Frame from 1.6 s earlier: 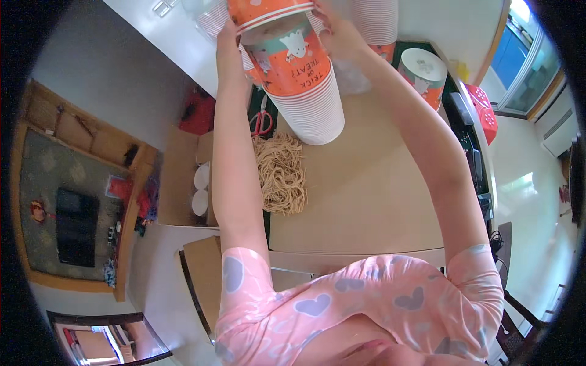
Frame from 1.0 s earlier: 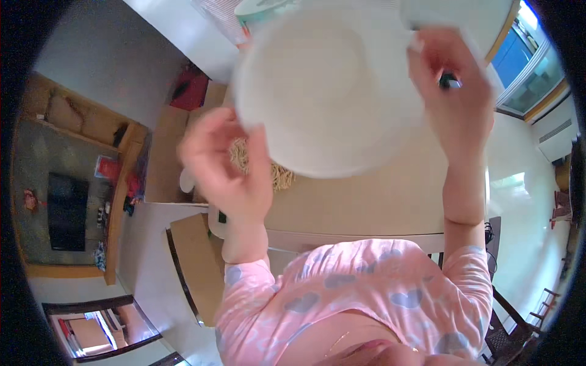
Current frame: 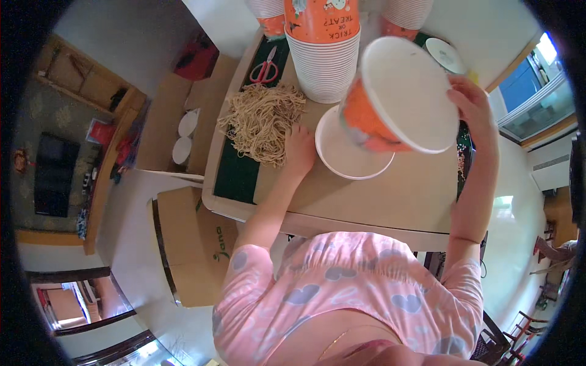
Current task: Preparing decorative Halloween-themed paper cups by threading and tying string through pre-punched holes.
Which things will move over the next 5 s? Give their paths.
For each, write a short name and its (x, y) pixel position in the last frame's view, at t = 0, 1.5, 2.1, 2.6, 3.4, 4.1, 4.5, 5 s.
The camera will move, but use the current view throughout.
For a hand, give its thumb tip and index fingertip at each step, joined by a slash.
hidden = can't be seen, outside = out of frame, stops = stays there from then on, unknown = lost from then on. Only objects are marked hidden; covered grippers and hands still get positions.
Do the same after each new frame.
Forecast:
orange Halloween paper cup: (348, 151) (348, 151) (324, 155) (478, 124) (449, 183) (364, 188) (365, 193) (370, 196)
orange Halloween paper cup: (401, 97) (432, 129) stops
piece of tan string: hidden (357, 200) (442, 209) (489, 212) (515, 222) (427, 197) (429, 195) (435, 191)
left hand: (312, 139)/(311, 136) (349, 201)/(345, 188) (292, 130)/(293, 127) (454, 86)/(463, 84) (445, 156)/(449, 147) (352, 256)/(351, 248) stops
right hand: (456, 94)/(451, 86) (361, 213)/(363, 206) (498, 214)/(502, 206) (520, 201)/(529, 185) (533, 233)/(544, 222) (395, 210)/(383, 188) (400, 208)/(392, 183) (412, 215)/(406, 190)

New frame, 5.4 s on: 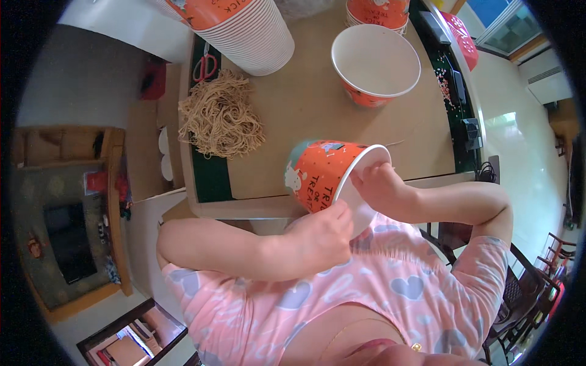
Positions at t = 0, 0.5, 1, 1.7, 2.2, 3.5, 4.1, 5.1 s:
orange Halloween paper cup: (335, 178) (334, 178) (335, 177) (336, 176) (338, 175) (336, 174) (314, 166) (326, 171)
piece of tan string: (390, 145) (398, 143) (399, 143) (398, 142) (398, 143) (398, 143) (374, 158) (394, 142)
left hand: (322, 244)/(321, 236) (326, 246)/(324, 238) (327, 245)/(325, 238) (328, 242)/(326, 236) (328, 243)/(326, 237) (328, 238)/(327, 233) (295, 221)/(298, 215) (299, 224)/(298, 213)
right hand: (375, 190)/(356, 169) (368, 192)/(347, 175) (368, 193)/(348, 172) (365, 197)/(348, 173) (372, 199)/(351, 173) (365, 192)/(344, 166) (386, 144)/(384, 137) (376, 197)/(353, 179)

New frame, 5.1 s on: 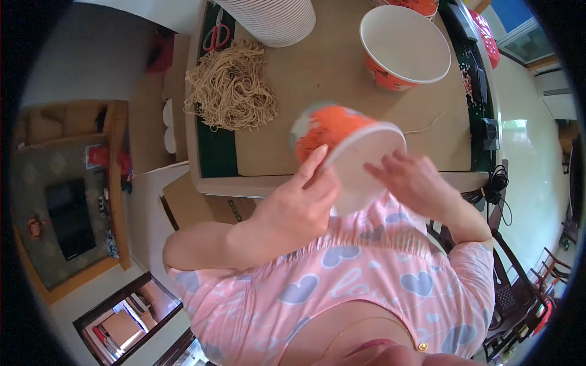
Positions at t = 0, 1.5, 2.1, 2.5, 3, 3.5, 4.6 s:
orange Halloween paper cup: (348, 154) (396, 152) (398, 159) (394, 156) (394, 157) (396, 158) (324, 94)
piece of tan string: (417, 131) hidden (425, 131) (426, 131) (423, 131) (425, 131) (408, 118)
left hand: (312, 209)/(311, 196) (372, 167)/(405, 147) (373, 163)/(405, 142) (365, 155)/(396, 133) (366, 161)/(398, 140) (365, 161)/(398, 140) (268, 105)/(258, 88)
right hand: (392, 186)/(371, 164) (366, 187)/(355, 169) (363, 182)/(359, 170) (368, 188)/(363, 174) (370, 194)/(362, 181) (376, 201)/(373, 191) (408, 139)/(407, 133)

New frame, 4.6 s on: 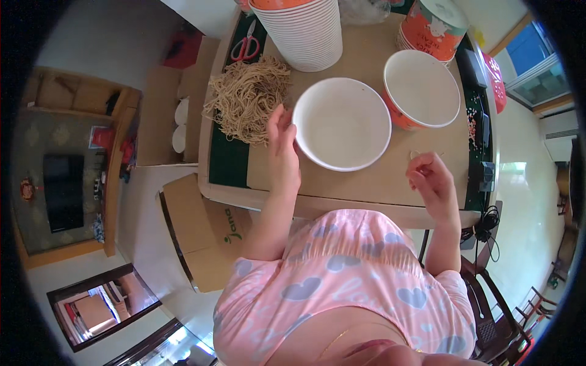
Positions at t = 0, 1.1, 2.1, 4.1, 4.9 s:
orange Halloween paper cup: (342, 124) (328, 118) (334, 124) stops
piece of tan string: (414, 156) (421, 159) (418, 163) (370, 151) (365, 136)
left hand: (289, 126)/(282, 108) (343, 158)/(343, 149) (367, 194)/(367, 186) (346, 132)/(347, 132) (361, 144)/(362, 133)
right hand: (412, 174)/(411, 169) (377, 146)/(379, 144) (378, 187)/(380, 182) (371, 173)/(374, 166) (368, 135)/(363, 128)

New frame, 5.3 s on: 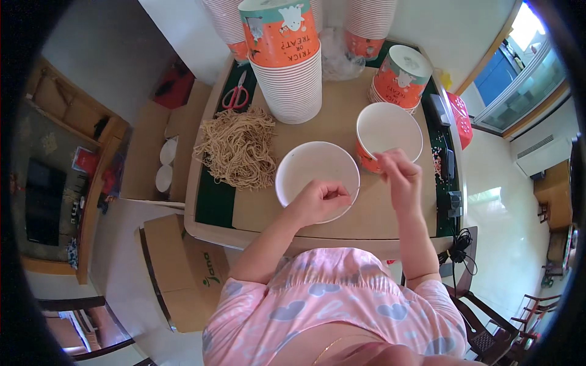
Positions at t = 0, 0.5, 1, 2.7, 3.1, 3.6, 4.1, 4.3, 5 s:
orange Halloween paper cup: (317, 178) (312, 174) (312, 174) (312, 174) (312, 174) (312, 174) (311, 173) (308, 183) (303, 184)
piece of tan string: (359, 181) (348, 192) (350, 194) (338, 189) (333, 193) (335, 191) (326, 194) (326, 195) (320, 196)
left hand: (348, 202)/(347, 202) (343, 201)/(342, 204) (345, 199)/(343, 202) (335, 191)/(333, 192) (332, 195)/(331, 192) (330, 193)/(332, 189) (319, 195)/(319, 192) (322, 197)/(321, 193) (314, 198)/(315, 196)
right hand: (376, 165)/(370, 162) (363, 191)/(362, 183) (364, 186)/(368, 184) (344, 200)/(341, 187) (340, 195)/(338, 191) (338, 196)/(340, 192) (331, 199)/(334, 193) (330, 201)/(332, 192) (326, 202)/(328, 197)

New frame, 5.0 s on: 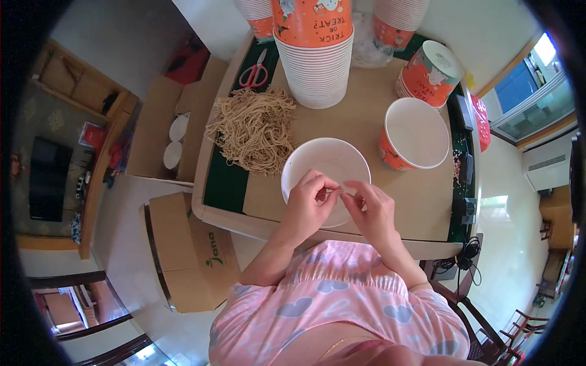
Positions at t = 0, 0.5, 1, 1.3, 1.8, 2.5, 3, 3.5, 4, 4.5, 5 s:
orange Halloween paper cup: (326, 176) (326, 176) (326, 176) (326, 176) (326, 176) (326, 176) (337, 198) (346, 161) (366, 172) (348, 160) (348, 160)
piece of tan string: (341, 189) (341, 188) (341, 188) (342, 187) (355, 190) (359, 177) (321, 124) (308, 139) (337, 200) (340, 210) (351, 211)
left hand: (334, 191)/(336, 189) (335, 190)/(335, 187) (334, 186)/(331, 183) (334, 183)/(332, 181) (347, 191)/(346, 187) (347, 161)/(345, 160) (293, 107)/(294, 107) (275, 160)/(287, 147) (309, 193)/(320, 180) (314, 191)/(323, 186) (318, 213)/(328, 207)
right hand: (346, 196)/(350, 191) (346, 193)/(349, 189) (347, 196)/(351, 195) (349, 193)/(351, 189) (357, 193)/(358, 190) (366, 195)/(372, 196) (366, 168)/(371, 160) (346, 129)/(343, 119) (357, 202)/(358, 200) (369, 237)/(369, 233) (392, 215)/(393, 213)

